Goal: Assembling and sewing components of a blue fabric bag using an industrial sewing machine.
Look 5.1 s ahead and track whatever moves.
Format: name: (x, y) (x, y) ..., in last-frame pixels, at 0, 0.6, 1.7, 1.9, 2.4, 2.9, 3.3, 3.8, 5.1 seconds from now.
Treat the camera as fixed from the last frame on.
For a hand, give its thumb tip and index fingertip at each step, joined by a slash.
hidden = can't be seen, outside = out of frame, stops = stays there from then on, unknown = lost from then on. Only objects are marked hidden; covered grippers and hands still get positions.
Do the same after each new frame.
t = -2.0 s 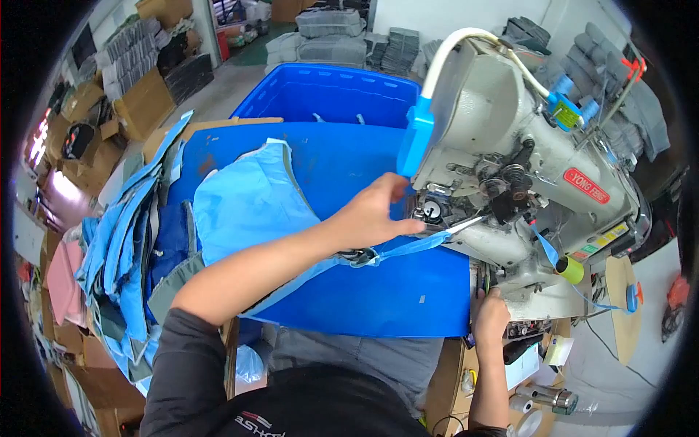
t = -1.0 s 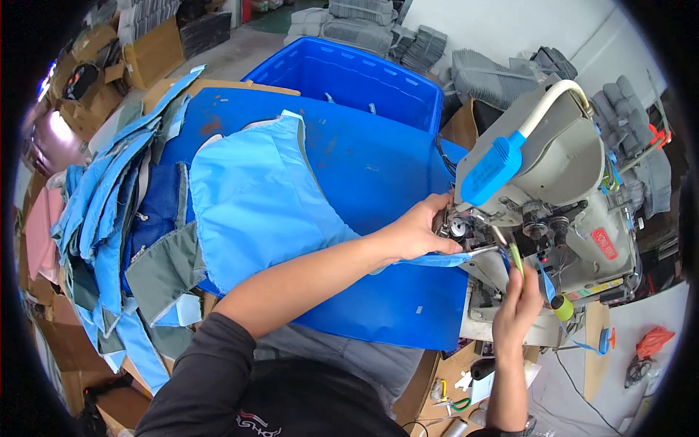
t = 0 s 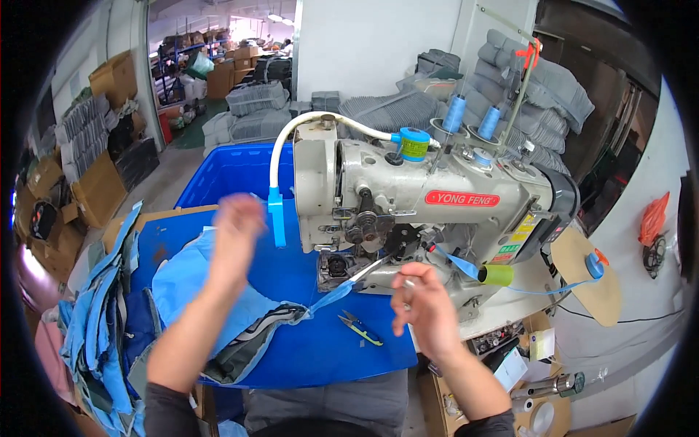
bobbin wound with blue thread: (482, 158) hidden hidden hidden hidden hidden (585, 134) (503, 151) hidden
left hand: (261, 217)/(256, 202) (503, 138)/(502, 127) (504, 122)/(506, 114) (511, 121)/(512, 115) (497, 126)/(498, 119) (509, 139)/(508, 119) (498, 113)/(499, 87) (486, 114)/(487, 96) (478, 103)/(474, 86)
right hand: (406, 280)/(403, 267) (498, 167)/(492, 152) (491, 138)/(486, 123) (493, 145)/(491, 138) (477, 150)/(470, 139) (510, 122)/(512, 125) (565, 135)/(573, 133) (497, 165)/(492, 158) (496, 148)/(498, 141)

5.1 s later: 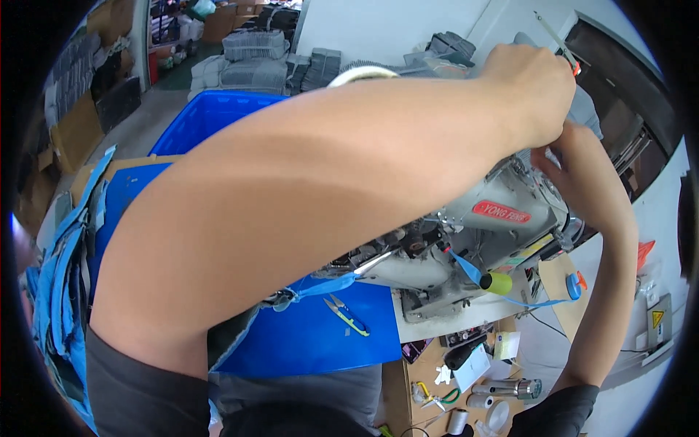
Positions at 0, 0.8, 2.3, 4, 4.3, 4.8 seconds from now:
bobbin wound with blue thread: hidden hidden hidden (348, 261) (351, 265) (350, 245)
left hand: (539, 113)/(537, 93) (542, 107)/(539, 91) (537, 110)/(560, 101) (341, 269)/(343, 258) (342, 271)/(345, 260) (343, 260)/(341, 241)
right hand: (540, 163)/(544, 157) (550, 162)/(552, 156) (587, 173)/(585, 210) (365, 279)/(378, 259) (370, 270)/(376, 268) (394, 244)/(394, 241)

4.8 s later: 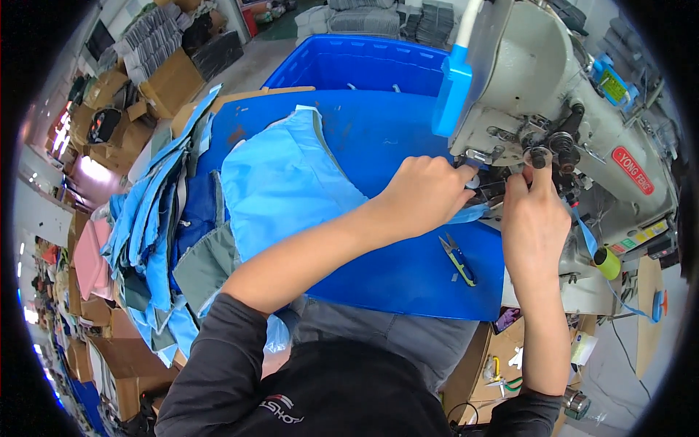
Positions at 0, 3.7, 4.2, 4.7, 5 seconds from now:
left hand: (465, 197)/(465, 177) (435, 212)/(436, 196) (452, 183)/(443, 181) (411, 190)/(401, 183) (435, 217)/(430, 204)

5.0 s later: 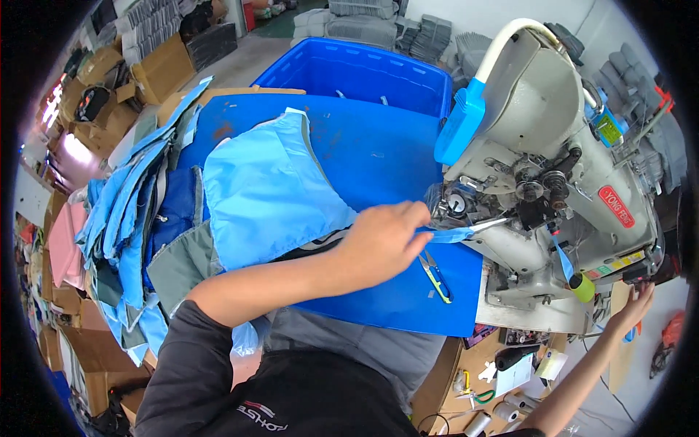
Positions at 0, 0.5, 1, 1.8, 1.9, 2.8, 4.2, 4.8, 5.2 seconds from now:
light blue fabric bag with grey lining: (271, 194) (271, 194) (271, 194) (276, 193) (277, 194) (275, 189) (291, 230) (305, 209) (315, 224)
metal tape binder attachment: (488, 225) (488, 225) (488, 225) (482, 218) (480, 216) stops
blue binding tape: (565, 262) (565, 262) (565, 262) (565, 262) (565, 262) (569, 268) (568, 278) stops
left hand: (423, 235)/(420, 223) (439, 244)/(438, 236) (441, 225)/(448, 218) (468, 230)/(437, 156) (469, 227)/(439, 175) (423, 219)/(418, 223) (413, 241)/(419, 211) (410, 208)/(430, 173) (444, 196)/(426, 198)
right hand: (652, 289)/(649, 279) (572, 231)/(573, 214) (567, 222)/(565, 204) (571, 236)/(563, 226) (571, 236)/(563, 226) (589, 302)/(609, 286) (605, 335)/(608, 340) (604, 347)/(604, 354) (595, 355)/(594, 365)

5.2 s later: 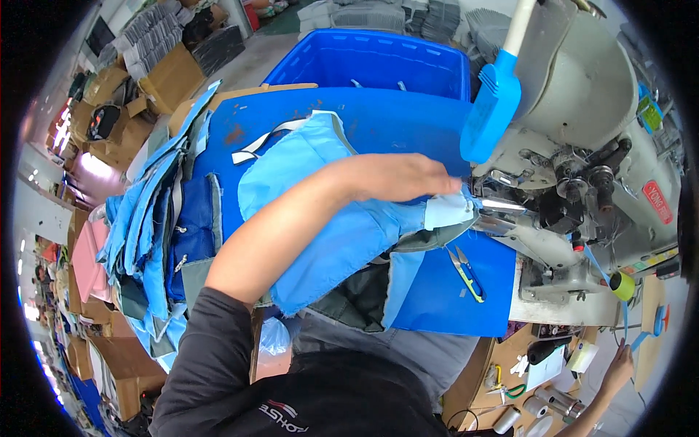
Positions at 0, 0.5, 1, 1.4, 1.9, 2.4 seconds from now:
light blue fabric bag with grey lining: (333, 224) (337, 220) (337, 218) (334, 201) (327, 208) (327, 209)
blue binding tape: (597, 268) (593, 266) (587, 250) (586, 259) stops
left hand: (464, 188)/(447, 189) (458, 189)/(453, 188) (465, 169)/(472, 154) (457, 209)/(453, 174) (445, 219)/(466, 206) (453, 225)/(471, 210)
right hand: (624, 345)/(622, 356) (599, 300)/(619, 275) (587, 253)/(594, 254) (580, 272)/(588, 268) (459, 220)/(465, 218) (471, 214)/(465, 214)

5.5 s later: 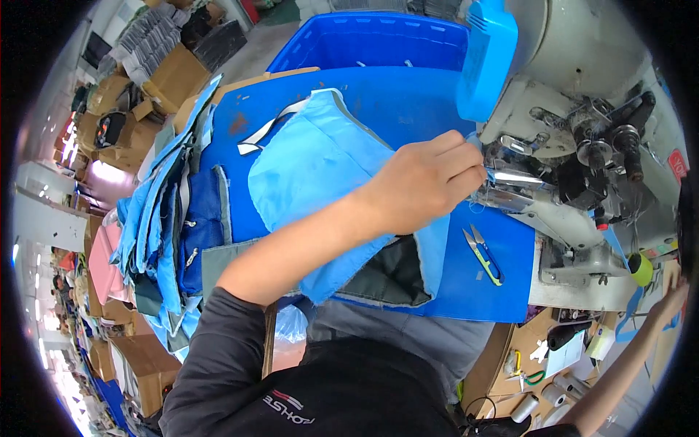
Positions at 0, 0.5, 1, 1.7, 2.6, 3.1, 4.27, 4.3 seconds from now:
light blue fabric bag with grey lining: (336, 194) (339, 195) (344, 223) (344, 236) (349, 210) (350, 218) (347, 210) (348, 211)
left hand: (457, 191)/(478, 175) (436, 176)/(452, 160) (438, 174)/(477, 160) (437, 184)/(473, 169) (463, 207)/(474, 182) (461, 210)/(467, 203) (441, 232)/(461, 190) (439, 232)/(458, 193)

